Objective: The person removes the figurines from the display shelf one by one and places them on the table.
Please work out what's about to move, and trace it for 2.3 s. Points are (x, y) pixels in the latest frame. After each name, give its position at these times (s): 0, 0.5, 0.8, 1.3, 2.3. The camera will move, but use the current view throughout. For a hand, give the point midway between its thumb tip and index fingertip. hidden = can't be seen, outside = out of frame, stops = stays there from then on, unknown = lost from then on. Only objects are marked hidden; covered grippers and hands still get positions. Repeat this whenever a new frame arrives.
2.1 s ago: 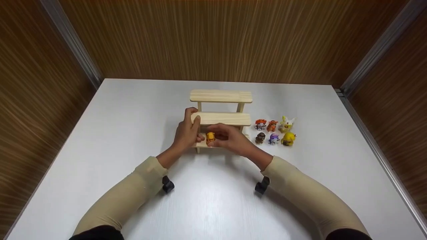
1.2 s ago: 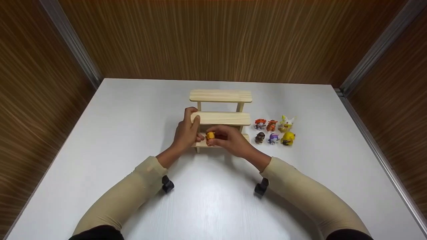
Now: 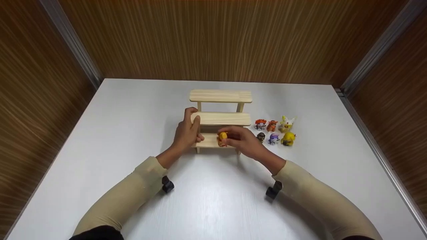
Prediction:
small orange figurine with yellow hat: (222, 139) (230, 139) (235, 139) (243, 140) (261, 144)
right hand: (224, 134) (232, 135) (237, 135) (245, 136) (261, 141)

